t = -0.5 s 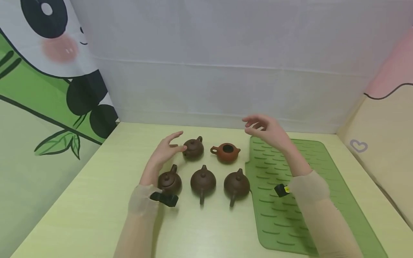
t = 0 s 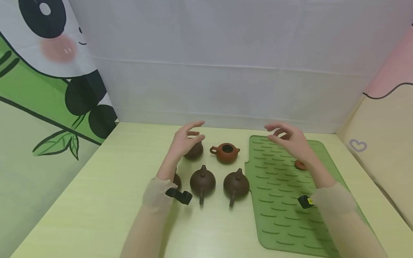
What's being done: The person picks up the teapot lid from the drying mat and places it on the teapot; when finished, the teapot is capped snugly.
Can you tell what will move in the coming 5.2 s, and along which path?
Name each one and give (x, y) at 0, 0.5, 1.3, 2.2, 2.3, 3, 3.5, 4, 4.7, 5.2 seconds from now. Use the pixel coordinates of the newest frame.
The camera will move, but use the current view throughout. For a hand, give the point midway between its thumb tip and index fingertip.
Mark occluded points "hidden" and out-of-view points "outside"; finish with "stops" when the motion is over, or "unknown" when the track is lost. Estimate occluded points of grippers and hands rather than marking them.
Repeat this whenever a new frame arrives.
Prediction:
small reddish-brown teapot lid: (301, 165) (301, 165) (301, 165) (301, 165) (301, 165) (301, 165) (295, 159) (270, 145) (237, 138) (228, 138)
left hand: (199, 129) (211, 136) (212, 147) (211, 148) (210, 147) stops
right hand: (260, 132) (277, 138) (290, 148) (295, 160) (296, 161) (295, 163) (289, 157) (266, 144) (232, 136) (225, 137)

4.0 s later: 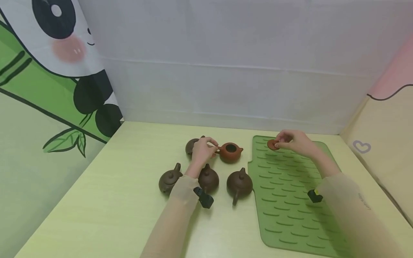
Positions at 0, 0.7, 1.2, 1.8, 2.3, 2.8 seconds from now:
small reddish-brown teapot lid: (273, 145) (240, 137) (232, 137) (231, 144) (231, 146) (231, 147)
right hand: (269, 144) (236, 136) (229, 137) (227, 141) (226, 144) (226, 145)

